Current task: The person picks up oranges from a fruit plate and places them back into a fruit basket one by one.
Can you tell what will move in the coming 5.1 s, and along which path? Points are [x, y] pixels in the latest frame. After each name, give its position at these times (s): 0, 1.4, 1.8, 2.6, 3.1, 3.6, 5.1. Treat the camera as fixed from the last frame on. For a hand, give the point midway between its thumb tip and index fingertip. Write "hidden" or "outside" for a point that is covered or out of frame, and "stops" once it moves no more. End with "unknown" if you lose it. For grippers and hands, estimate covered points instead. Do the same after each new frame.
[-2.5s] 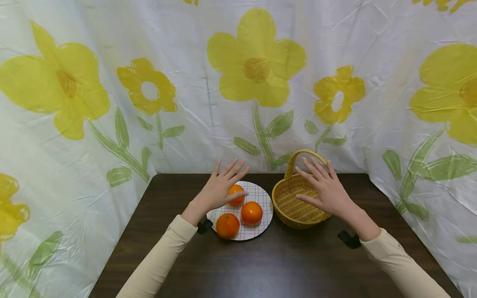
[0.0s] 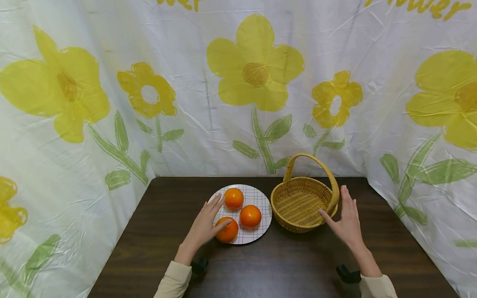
orange: [227, 229] [227, 229] [227, 229] [227, 229] [230, 223] [236, 219] [249, 211]
left hand: [225, 210] [224, 222] [225, 225] [226, 226] [230, 221] [235, 217] [247, 209]
right hand: [328, 200] [322, 213] [322, 213] unknown

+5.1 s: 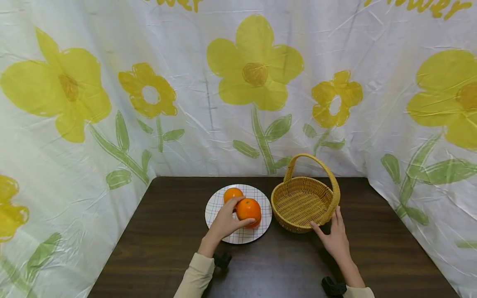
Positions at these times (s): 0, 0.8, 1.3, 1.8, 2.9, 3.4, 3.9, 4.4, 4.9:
orange: [248, 211] [258, 204] [263, 201] [268, 200] [275, 200] [278, 198] [282, 197] stops
left hand: [247, 209] [257, 202] [262, 199] [267, 198] [276, 197] [280, 196] [283, 194] stops

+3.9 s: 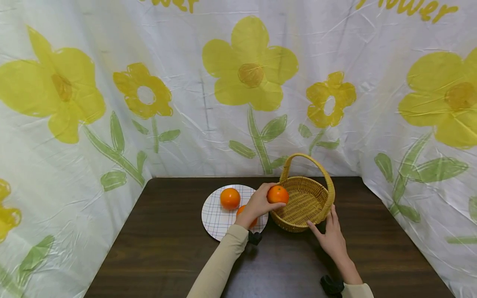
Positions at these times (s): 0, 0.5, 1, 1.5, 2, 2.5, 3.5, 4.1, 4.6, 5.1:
left hand: [279, 194] [280, 193] [281, 194] [282, 195] [283, 196] [283, 196] [283, 196] [280, 199] [277, 202] [273, 204]

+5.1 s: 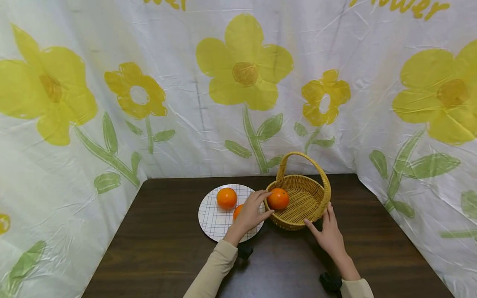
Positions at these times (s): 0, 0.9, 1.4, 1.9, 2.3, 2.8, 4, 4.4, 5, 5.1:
orange: [243, 216] [243, 216] [243, 216] [243, 216] [245, 216] [245, 216] [247, 216] [249, 214] [253, 212] [253, 212]
left hand: [270, 203] [259, 205] [253, 208] [249, 211] [249, 214] [247, 214] [248, 214] [250, 212] [254, 210] [254, 210]

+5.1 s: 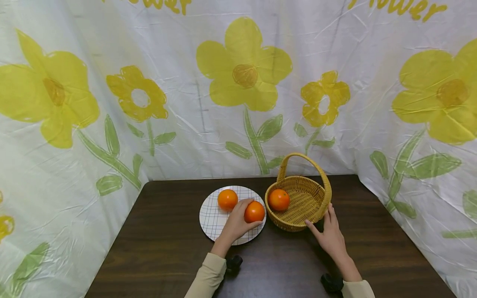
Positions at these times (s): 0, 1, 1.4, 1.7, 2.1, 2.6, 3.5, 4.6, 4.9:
orange: [254, 213] [264, 207] [268, 206] [272, 205] [276, 204] [282, 205] [291, 208] [295, 210] [296, 210]
left hand: [255, 211] [266, 205] [269, 204] [273, 204] [277, 203] [284, 205] [293, 207] [297, 209] [298, 209]

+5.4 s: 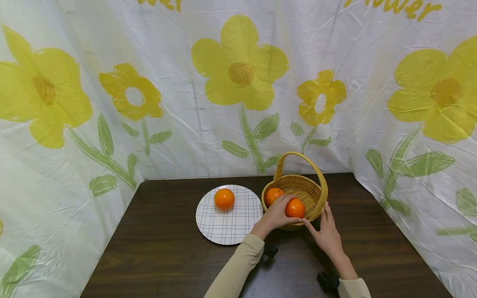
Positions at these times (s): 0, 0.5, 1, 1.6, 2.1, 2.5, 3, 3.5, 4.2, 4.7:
left hand: [297, 208] [297, 208] [298, 208] [300, 209] [301, 208] [301, 208] [301, 209] [297, 209] [290, 209] [286, 209]

